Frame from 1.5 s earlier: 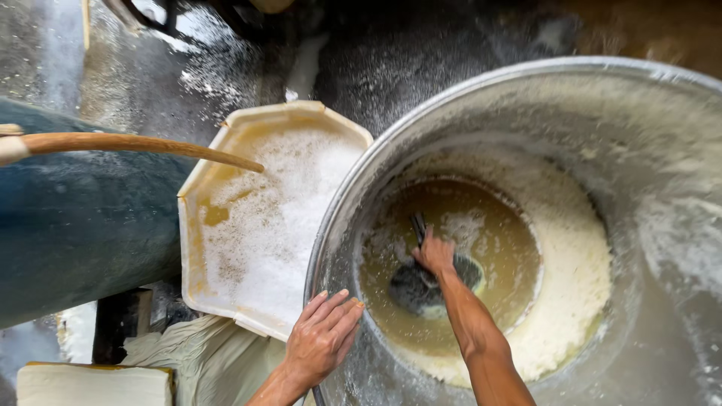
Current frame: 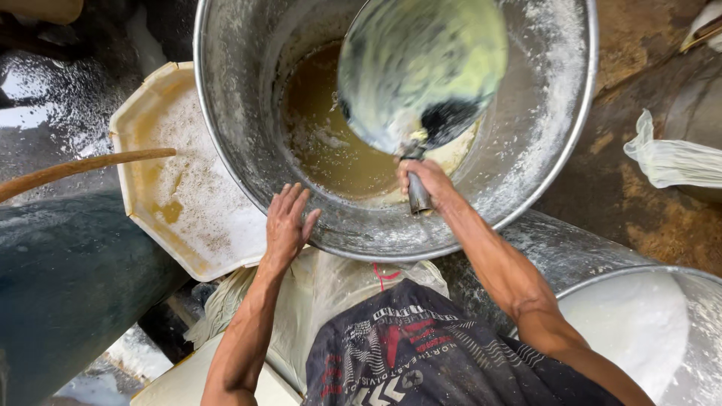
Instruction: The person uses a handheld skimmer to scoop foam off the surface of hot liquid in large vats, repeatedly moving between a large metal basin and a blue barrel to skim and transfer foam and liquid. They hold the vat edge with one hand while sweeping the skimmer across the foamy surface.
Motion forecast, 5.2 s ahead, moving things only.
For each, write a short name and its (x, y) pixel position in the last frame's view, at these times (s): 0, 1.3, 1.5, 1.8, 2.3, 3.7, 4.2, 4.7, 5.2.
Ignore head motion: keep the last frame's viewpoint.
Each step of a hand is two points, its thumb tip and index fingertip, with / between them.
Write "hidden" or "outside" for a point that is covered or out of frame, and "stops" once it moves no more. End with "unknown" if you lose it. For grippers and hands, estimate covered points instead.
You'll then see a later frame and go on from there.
round metal scoop with handle: (421, 70) (353, 136) (386, 131) (529, 189) (656, 304) (349, 137) (535, 215) (631, 268) (423, 67)
left hand: (320, 212)/(308, 189) (299, 208)/(296, 195) (300, 203)/(297, 189) (315, 208)/(310, 193) (307, 195)/(297, 182) (291, 201)/(285, 188) (298, 193)/(292, 179) (303, 193)/(296, 184) (294, 203)/(286, 188)
right hand: (405, 164)/(398, 166) (355, 192)/(361, 199) (384, 206)/(388, 211) (478, 272)/(485, 284) (598, 294)/(582, 288) (353, 193)/(360, 204) (491, 292)/(480, 298) (555, 271)/(541, 265) (440, 123)/(454, 119)

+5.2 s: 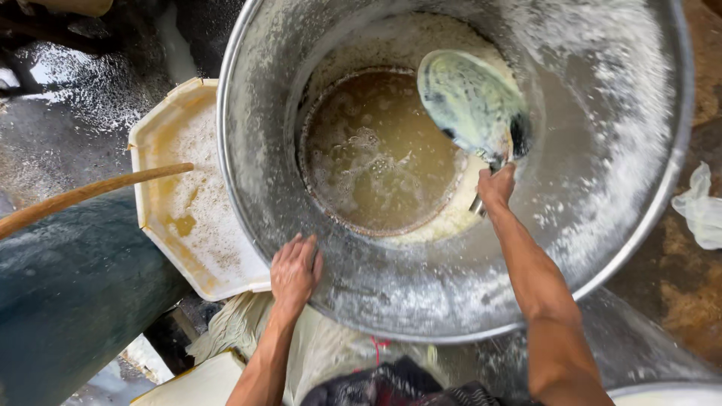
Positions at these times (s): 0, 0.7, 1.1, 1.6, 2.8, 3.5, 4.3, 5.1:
round metal scoop with handle: (473, 105) (377, 166) (416, 191) (654, 393) (395, 160) (493, 216) (671, 240) (392, 158)
left hand: (319, 252)/(313, 235) (316, 260)/(310, 245) (318, 242)/(315, 228) (329, 240)/(323, 237) (314, 267)/(310, 253) (322, 238)/(319, 224) (323, 246)/(321, 234) (313, 268)/(309, 253)
right hand: (484, 169)/(500, 165) (382, 212)/(384, 215) (412, 269)/(422, 286) outside/(540, 404) (397, 204)/(400, 208) (456, 296)/(458, 312) (545, 281)/(536, 281) (401, 197)/(402, 201)

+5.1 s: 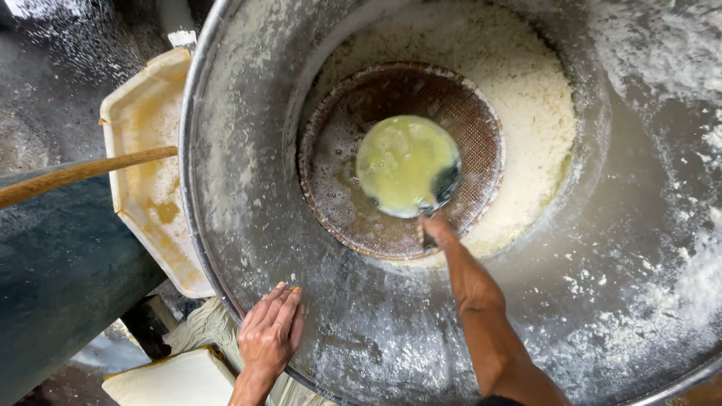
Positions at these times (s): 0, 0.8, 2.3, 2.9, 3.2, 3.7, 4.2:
round metal scoop with handle: (408, 166) (564, 324) (473, 178) (383, 154) (461, 165) outside outside
round woven basket strainer: (400, 161) (400, 161) (398, 160) (399, 165) (384, 156) (414, 139) (468, 147)
left hand: (298, 307)/(295, 290) (309, 265)/(307, 250) (376, 242)/(382, 256) (375, 245)/(375, 244) (373, 239)/(373, 235) (402, 181)/(389, 170) (432, 224)/(421, 210)
right hand: (412, 212)/(412, 217) (480, 393)/outside (454, 217)/(462, 218) (377, 219)/(379, 230) (429, 262)/(436, 280) outside outside

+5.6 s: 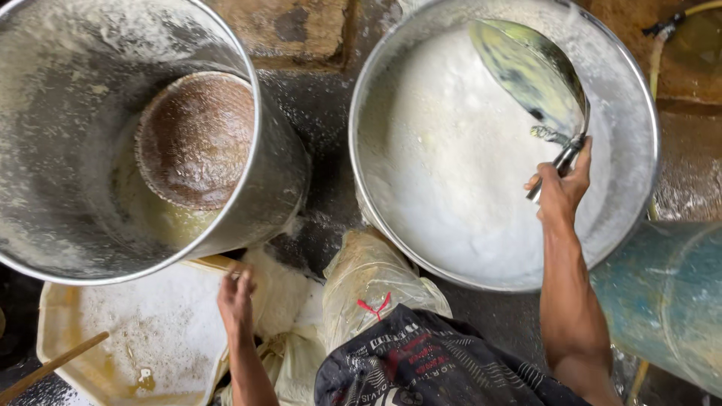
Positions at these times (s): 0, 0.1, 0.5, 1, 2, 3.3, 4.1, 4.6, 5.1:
round metal scoop with handle: (530, 79) (552, 97) (498, 95) (404, 115) (480, 139) (423, 185) (493, 117) (492, 97) (435, 169)
left hand: (246, 273)/(240, 266) (276, 298)/(275, 297) (390, 292)/(383, 288) (465, 326)/(450, 325) (577, 292)/(545, 296) (578, 244)/(585, 241) (593, 233)/(598, 233) (584, 237)/(590, 237) (585, 246)/(596, 244)
right hand: (541, 168)/(588, 138) (560, 171)/(607, 146) (522, 138)/(528, 126) (434, 126)/(432, 103) (517, 133)/(501, 103) (446, 163)/(434, 158) (517, 97)/(488, 77) (539, 94)/(531, 87) (475, 153)/(455, 149)

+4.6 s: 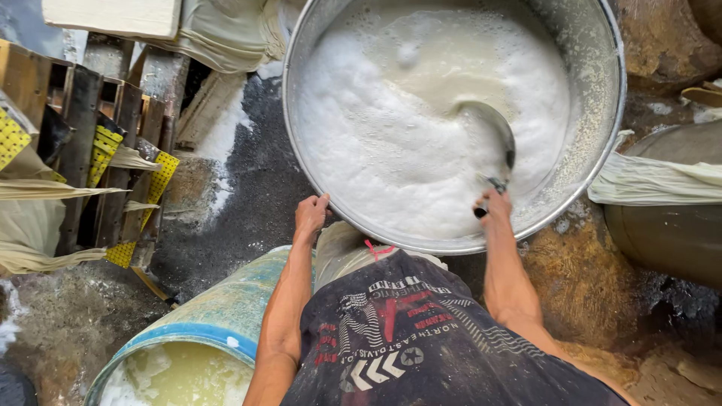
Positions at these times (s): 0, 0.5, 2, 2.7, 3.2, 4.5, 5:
round metal scoop with handle: (487, 135) (414, 42) (487, 134) (388, 30) (413, 84) (423, 29) (388, 75)
right hand: (485, 189)/(494, 183) (427, 91)/(434, 79) (477, 187)/(488, 181) (416, 62)/(436, 32) (434, 111)/(441, 75) (433, 84)/(442, 74) (411, 97)/(417, 63)

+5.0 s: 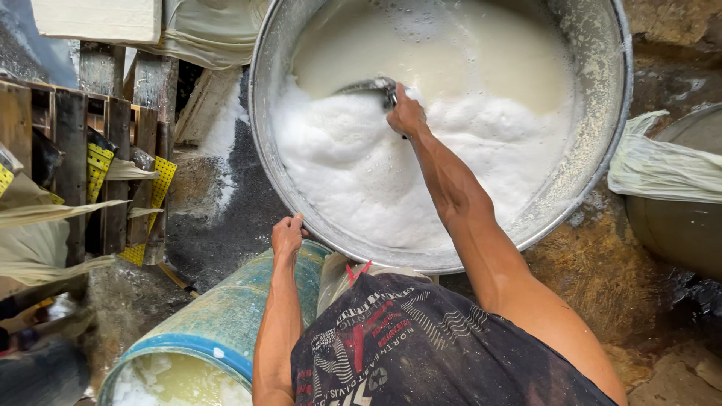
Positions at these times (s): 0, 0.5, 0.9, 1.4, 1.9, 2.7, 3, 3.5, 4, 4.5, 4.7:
round metal scoop with handle: (367, 88) (428, 148) (408, 143) (142, 318) (185, 372) (209, 350) (285, 251) (410, 124) (477, 109) (377, 82) (166, 215)
left hand: (301, 212)/(304, 227) (288, 225)/(278, 218) (226, 385)/(214, 384) outside outside outside (247, 383)/(235, 375) (313, 284)/(305, 270) (292, 279)/(281, 267) (246, 399)/(237, 399) outside
right hand: (392, 111)/(398, 73) (438, 173)/(442, 138) (433, 157)/(439, 122) (231, 314)/(229, 306) (229, 357)/(233, 350) (272, 327)/(278, 329) (355, 267)/(358, 272) (426, 177)/(427, 178) (470, 165)/(471, 166) (401, 159)/(402, 155) (275, 264)/(285, 265)

